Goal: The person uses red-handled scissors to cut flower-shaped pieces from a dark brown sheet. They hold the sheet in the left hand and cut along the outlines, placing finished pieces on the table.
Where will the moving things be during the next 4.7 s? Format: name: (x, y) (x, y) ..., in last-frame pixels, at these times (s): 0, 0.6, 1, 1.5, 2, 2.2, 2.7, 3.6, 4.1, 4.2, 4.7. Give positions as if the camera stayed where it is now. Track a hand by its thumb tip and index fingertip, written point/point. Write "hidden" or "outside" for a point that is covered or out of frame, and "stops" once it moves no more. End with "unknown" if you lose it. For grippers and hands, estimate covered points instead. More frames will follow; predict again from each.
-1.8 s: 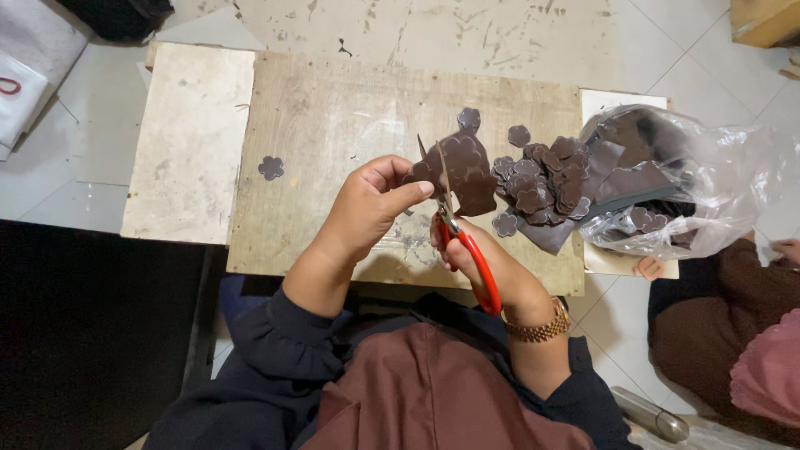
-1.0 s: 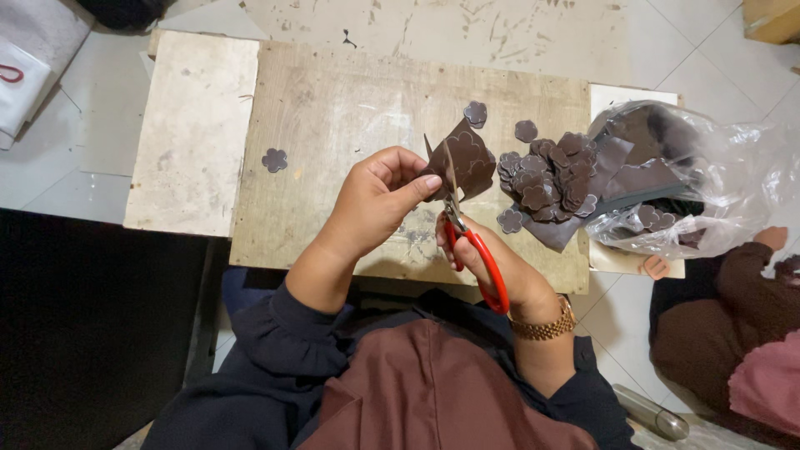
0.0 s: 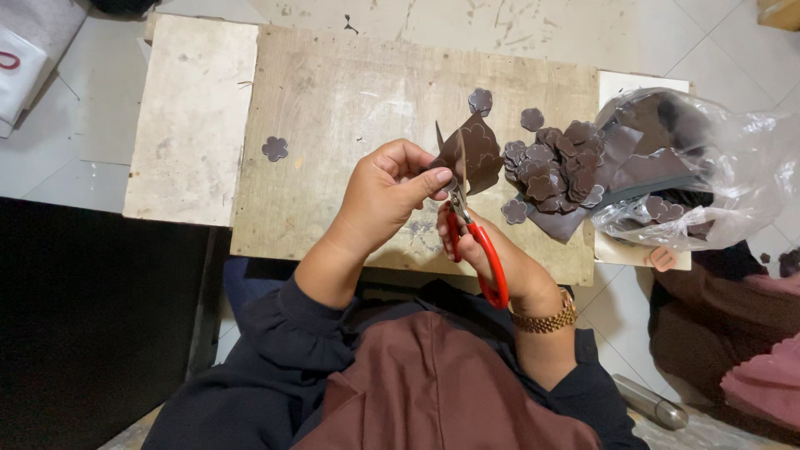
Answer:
dark brown sheet with flower outlines: (472, 155) (472, 152) (471, 152) (474, 149) (469, 147) (468, 148) (464, 144) (454, 137) (458, 135) (459, 135) (453, 140)
right hand: (465, 242)/(440, 236) (466, 241)/(440, 231) (470, 241)/(437, 228) (471, 243)/(438, 230) (474, 240)/(443, 237) (474, 236)/(443, 236) (472, 228)/(442, 232) (458, 221)/(441, 231) stops

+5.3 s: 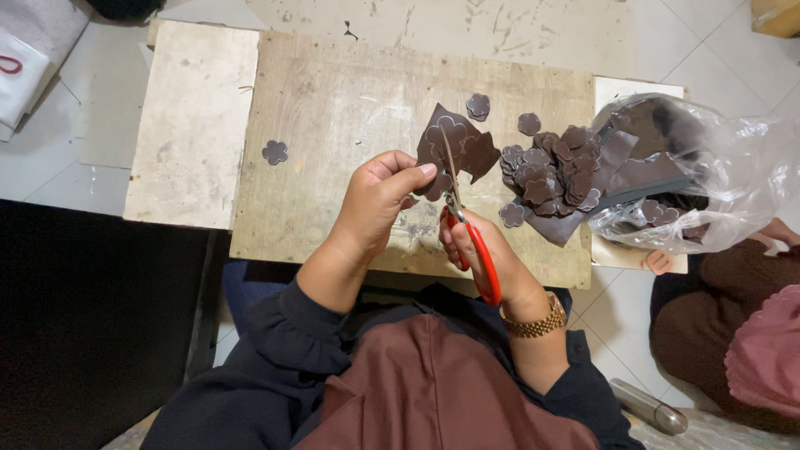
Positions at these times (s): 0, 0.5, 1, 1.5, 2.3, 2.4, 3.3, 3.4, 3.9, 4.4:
dark brown sheet with flower outlines: (454, 146) (455, 150) (460, 147) (465, 157) (464, 165) (463, 168) (463, 161) (465, 160) (462, 173) (462, 173)
left hand: (427, 168)/(424, 175) (424, 165)/(419, 173) (430, 161)/(430, 156) (434, 172)/(430, 157) (429, 173)/(419, 160) (427, 173)/(419, 161) (431, 168)/(437, 170) (434, 165)/(443, 167) (432, 176)/(432, 189) (431, 177)/(433, 189)

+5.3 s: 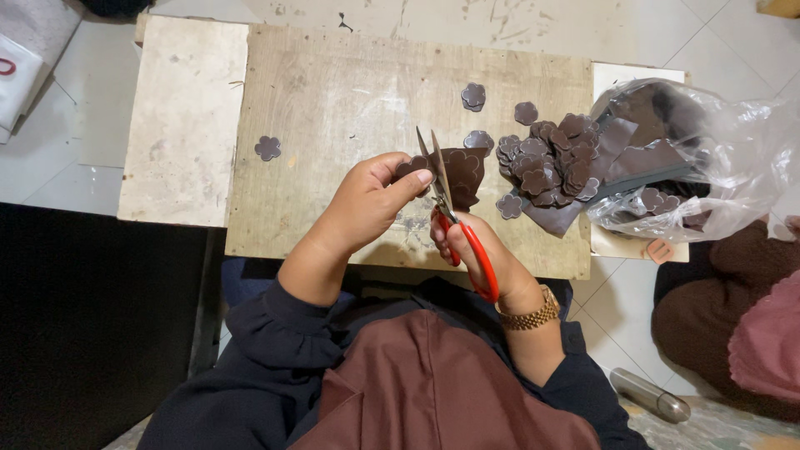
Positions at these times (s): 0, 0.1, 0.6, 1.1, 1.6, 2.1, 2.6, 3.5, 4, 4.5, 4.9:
brown flower-shaped piece: hidden hidden (410, 167) (418, 157) (421, 161) (419, 168) (427, 158) (422, 158) (420, 157) (425, 154) (429, 157)
left hand: (426, 175)/(424, 191) (426, 175)/(424, 191) (422, 174)/(420, 187) (423, 164)/(435, 161) (427, 167)/(431, 167) (425, 174)/(428, 174) (429, 165)/(437, 165) (425, 163)/(430, 168) (425, 162)/(429, 166) (430, 168)/(440, 168) (431, 172)/(436, 170)
right hand: (454, 228)/(439, 242) (452, 229)/(439, 243) (448, 228)/(441, 247) (447, 218)/(434, 237) (452, 223)/(432, 236) (448, 235)/(432, 240) (451, 221)/(426, 235) (444, 231)/(425, 233) (447, 227)/(429, 238) (453, 223)/(426, 234) (453, 227)/(427, 232)

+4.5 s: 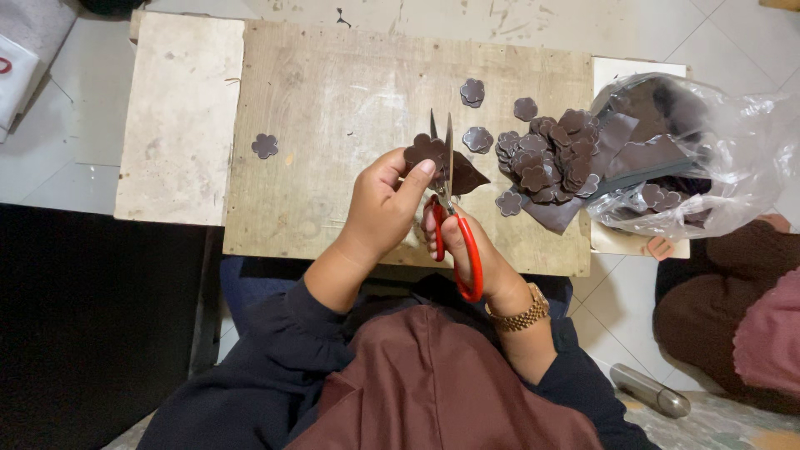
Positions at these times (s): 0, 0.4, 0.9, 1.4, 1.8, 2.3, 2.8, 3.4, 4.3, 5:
dark brown sheet with flower outlines: (462, 174) (465, 176) (463, 177) (464, 177) (464, 179) (461, 180) (463, 176) (456, 183) (450, 189) (446, 192)
left hand: (429, 165)/(439, 165) (430, 169)/(435, 167) (426, 166)/(434, 167) (425, 167)/(435, 167) (425, 167)/(436, 170) (423, 166)/(435, 167) (424, 164)/(436, 162) (419, 166)/(429, 170) (417, 173)/(419, 181) (417, 175)/(426, 179)
right hand: (452, 220)/(425, 231) (452, 224)/(426, 229) (452, 236)/(424, 232) stops

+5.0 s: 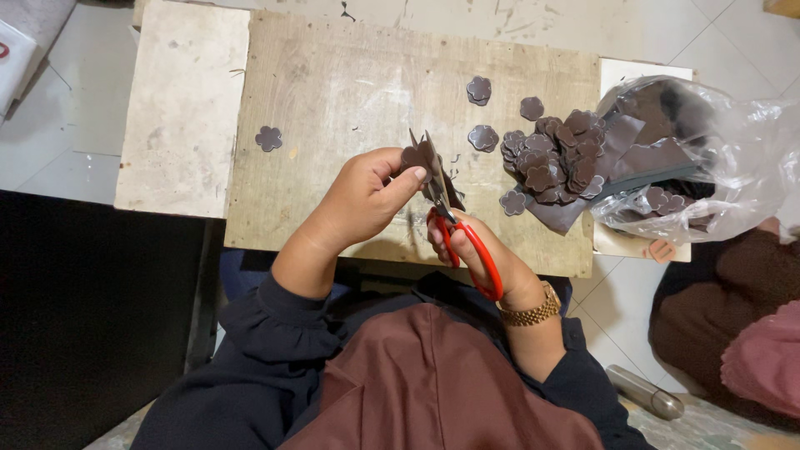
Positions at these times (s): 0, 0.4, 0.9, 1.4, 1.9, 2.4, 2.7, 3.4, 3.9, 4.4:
dark brown sheet with flower outlines: (450, 190) (450, 188) (447, 193) (443, 193) (452, 197) (468, 181) (466, 185) (469, 171) (467, 162) (462, 156)
brown flower-shaped piece: (418, 157) (418, 157) (417, 163) (416, 166) (422, 169) (429, 176) (425, 178) (432, 179) stops
left hand: (421, 172)/(431, 176) (419, 171)/(425, 180) (421, 178)/(424, 184) (417, 170)/(414, 169) (423, 175)/(419, 169) (432, 179)/(432, 183) (431, 181)/(432, 186) (433, 182)/(434, 180) stops

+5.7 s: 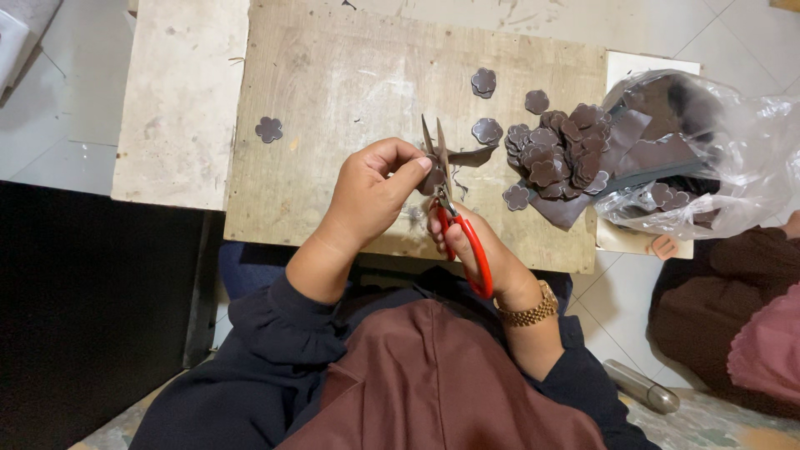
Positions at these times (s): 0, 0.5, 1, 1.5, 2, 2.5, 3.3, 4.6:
red-handled scissors: (448, 207) (445, 206) (445, 205) (443, 206) (452, 202) (459, 198) (494, 195) (503, 195)
dark brown sheet with flower outlines: (470, 157) (461, 158) (461, 160) (457, 158) (441, 199) stops
brown flower-shaped piece: (430, 175) (426, 177) (421, 176) (414, 173) (408, 164) (411, 149) (283, 125) (285, 131)
left hand: (426, 161)/(431, 168) (422, 161)/(425, 169) (418, 161)/(421, 168) (414, 160)/(416, 167) (406, 152)/(410, 158) (404, 166)/(417, 131) (284, 111)/(275, 108) (353, 144)/(289, 110)
right hand: (454, 230)/(434, 233) (449, 222)/(437, 235) (446, 220)/(439, 238) (443, 221)/(440, 240) (454, 215)/(444, 238) (462, 210)/(448, 229) (490, 197)/(475, 217) (481, 186)/(473, 202)

